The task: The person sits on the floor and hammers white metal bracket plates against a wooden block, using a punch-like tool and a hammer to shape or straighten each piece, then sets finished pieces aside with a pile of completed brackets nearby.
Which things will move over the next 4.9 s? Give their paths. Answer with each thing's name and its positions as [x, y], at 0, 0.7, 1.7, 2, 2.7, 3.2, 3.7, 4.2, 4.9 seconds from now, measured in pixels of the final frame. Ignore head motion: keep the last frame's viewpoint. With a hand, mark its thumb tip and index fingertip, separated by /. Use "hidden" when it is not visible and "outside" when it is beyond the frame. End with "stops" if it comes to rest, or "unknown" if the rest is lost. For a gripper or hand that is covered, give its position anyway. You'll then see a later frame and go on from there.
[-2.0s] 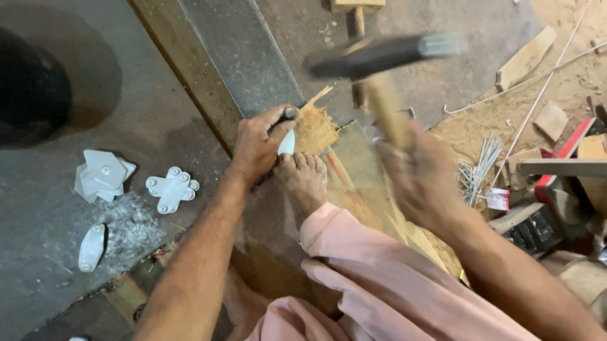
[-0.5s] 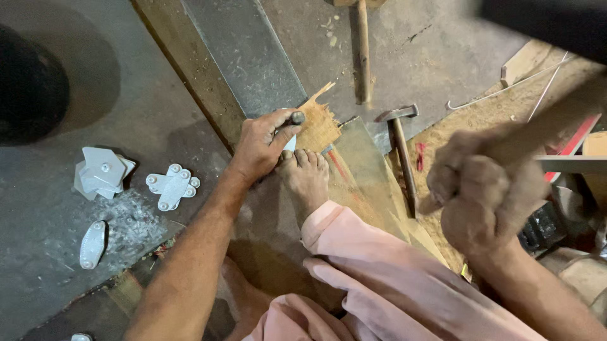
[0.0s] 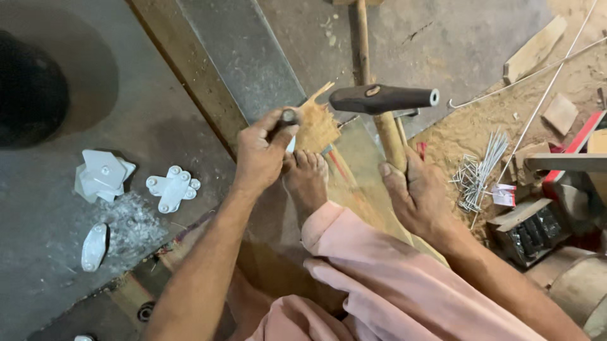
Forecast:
wooden-handled hammer with dark tapered head: [384, 114] [533, 103] [476, 168] [436, 101] [358, 155] [326, 155] [329, 162] [337, 149] [374, 142]
dark steel punch: [286, 118] [290, 123] [292, 130] [292, 128] [293, 137] [288, 140] [290, 140] [286, 145] [259, 121]
left hand: [290, 129]/[290, 116] [292, 131]/[291, 116] [293, 139]/[291, 124] [291, 136]/[291, 121] [291, 142]/[293, 126] [293, 147]/[294, 130] [295, 149]/[297, 133] [295, 149]/[297, 133] [287, 122]/[281, 120]
right hand: [387, 168]/[394, 168] [424, 169]/[418, 167] [386, 175]/[394, 176] [399, 175]/[405, 175] [370, 182]/[372, 181] [366, 184]/[375, 179] [362, 193]/[378, 188] [375, 186]/[386, 186] [374, 177]/[377, 196]

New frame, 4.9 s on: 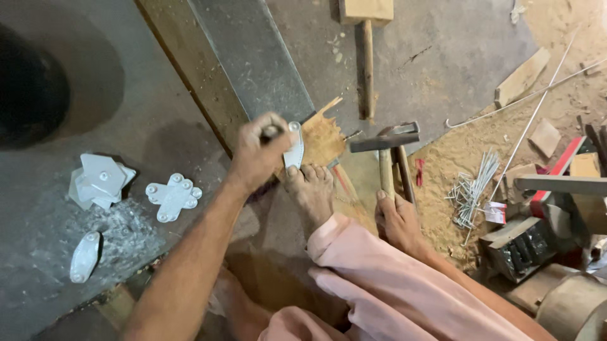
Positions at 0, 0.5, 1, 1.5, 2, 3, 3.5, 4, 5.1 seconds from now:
wooden-handled hammer with dark tapered head: [385, 159] [414, 203] [414, 203] [414, 203] [414, 203] [448, 134] [456, 128] [422, 134] [382, 129]
dark steel punch: [269, 133] [281, 121] [274, 161] [260, 97] [287, 113] [303, 123] [304, 124] [306, 127] [308, 133]
white oval metal bracket plate: [294, 147] [307, 141] [315, 144] [324, 142] [339, 153] stops
left hand: [298, 135]/[291, 133] [294, 133]/[294, 122] [287, 164]/[280, 158] [271, 106]/[269, 94] [295, 124]/[297, 111] [305, 129]/[305, 115] [307, 130]/[306, 117] [308, 133]/[307, 121] [311, 142]/[310, 127]
right hand: [378, 192]/[380, 211] [332, 159]/[337, 134] [300, 126]/[300, 121] [294, 129]/[296, 119] [322, 121]/[323, 106] [394, 165]/[401, 162] [393, 159]/[393, 160] [385, 164]/[394, 168] [387, 177]/[395, 175]

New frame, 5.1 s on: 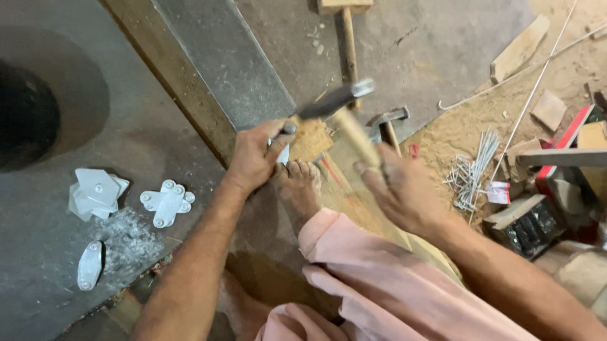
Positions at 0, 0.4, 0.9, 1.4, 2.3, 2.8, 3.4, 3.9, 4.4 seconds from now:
wooden-handled hammer with dark tapered head: [345, 117] [333, 134] [326, 147] [383, 117] [324, 153] [313, 170] [440, 147] [494, 137] [503, 145]
dark steel punch: [287, 129] [287, 135] [286, 141] [281, 132] [281, 148] [289, 143] [285, 143] stops
left hand: [290, 137]/[289, 123] [291, 140]/[292, 123] [290, 148]/[294, 133] [286, 137]/[282, 124] [286, 149]/[286, 131] [289, 151]/[290, 135] [286, 152]/[287, 137] [286, 153]/[286, 137] [287, 156]/[288, 142]
right hand: [369, 166]/[377, 163] [356, 168]/[368, 173] [361, 182]/[376, 179] [398, 169]/[399, 178] [366, 184]/[378, 178] [352, 201]/[369, 198] [415, 197]/[414, 194] [413, 195]/[411, 192] [426, 202]/[422, 198]

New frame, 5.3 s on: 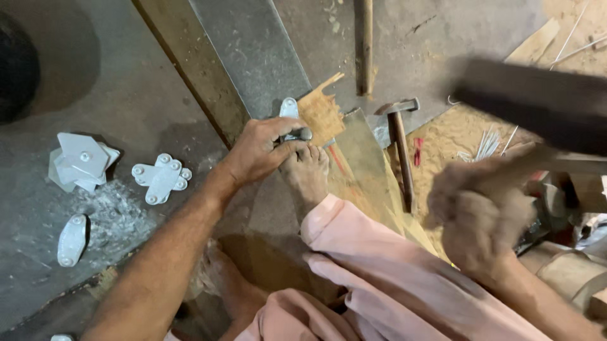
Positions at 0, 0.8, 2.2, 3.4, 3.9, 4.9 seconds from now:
wooden-handled hammer with dark tapered head: [541, 128] [370, 145] [461, 135] [373, 164] stops
dark steel punch: [301, 134] [289, 119] [292, 108] [52, 228] [69, 236] [258, 212]
white oval metal bracket plate: [288, 113] [288, 113] [288, 113] [72, 227] [71, 234] [70, 244]
white oval metal bracket plate: [162, 181] [162, 181] [162, 181] [162, 181] [162, 181] [276, 190]
left hand: [302, 143]/[304, 128] [296, 134]/[298, 119] [294, 117]/[292, 101] [73, 206]/[55, 202] [85, 222]/[60, 215] [272, 204]/[262, 198]
right hand: [434, 194]/[426, 192] [377, 184]/[385, 187] [389, 165]/[396, 165] [293, 205]/[300, 215] [291, 205]/[298, 216] [287, 169]/[280, 173]

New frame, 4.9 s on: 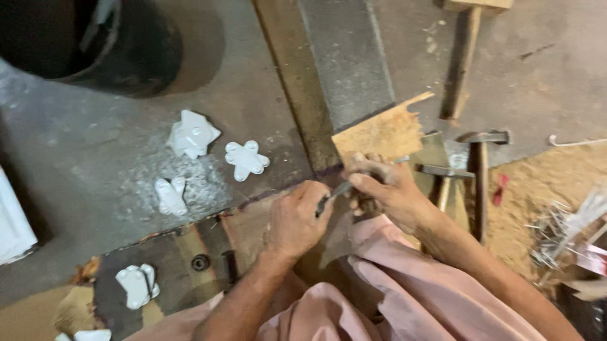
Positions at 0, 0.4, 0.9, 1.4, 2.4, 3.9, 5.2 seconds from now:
wooden-handled hammer with dark tapered head: [445, 188] [445, 188] [445, 188] [445, 188] [445, 188] [445, 188] [451, 145]
dark steel punch: [321, 207] [213, 156] [247, 165] [306, 178] [323, 193] [324, 100] [369, 104]
white oval metal bracket plate: [340, 191] [351, 208] [341, 195] [344, 193] [343, 201] [370, 135] [376, 143]
white oval metal bracket plate: [247, 159] [245, 156] [271, 168] [348, 190] [346, 199] [373, 134] [376, 143]
left hand: [335, 203]/[327, 195] [253, 160]/[224, 142] [269, 165]/[263, 153] [334, 184]/[333, 179] [334, 203]/[348, 193] [333, 92]/[334, 90] [373, 112]/[380, 100]
right hand: [355, 174]/[347, 176] [360, 190]/[362, 196] [353, 184]/[351, 175] [349, 183]/[353, 162] [360, 182]/[354, 170] [368, 120]/[369, 111] [463, 185]/[479, 192]

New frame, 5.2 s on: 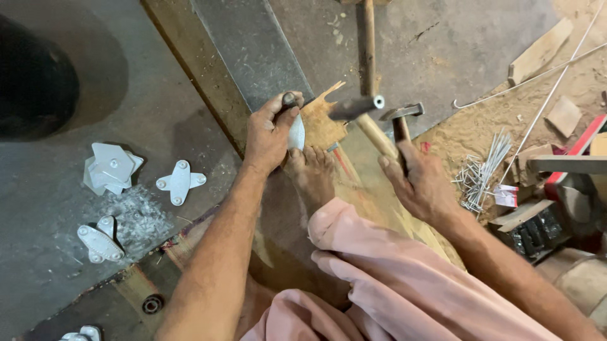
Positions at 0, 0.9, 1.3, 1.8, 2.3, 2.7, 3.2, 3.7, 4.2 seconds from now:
wooden-handled hammer with dark tapered head: [368, 125] [330, 105] [472, 77] [373, 106] [337, 119] [498, 118] [381, 123] [378, 112] [374, 101]
dark steel punch: [288, 101] [296, 110] [298, 108] [301, 111] [300, 116] [302, 116] [305, 120] [313, 135] [288, 114]
left hand: [294, 108]/[298, 95] [300, 112]/[300, 100] [301, 113]/[301, 102] [303, 117]/[303, 104] [305, 121]/[305, 106] [304, 122]/[304, 110] [307, 126]/[306, 111] [306, 141]/[313, 123] [296, 123]/[295, 109]
right hand: [387, 159]/[402, 162] [369, 134]/[383, 136] [391, 142]/[398, 135] [371, 153]/[386, 146] [373, 155]/[387, 152] [409, 162]/[414, 150] [383, 160]/[391, 169] unknown

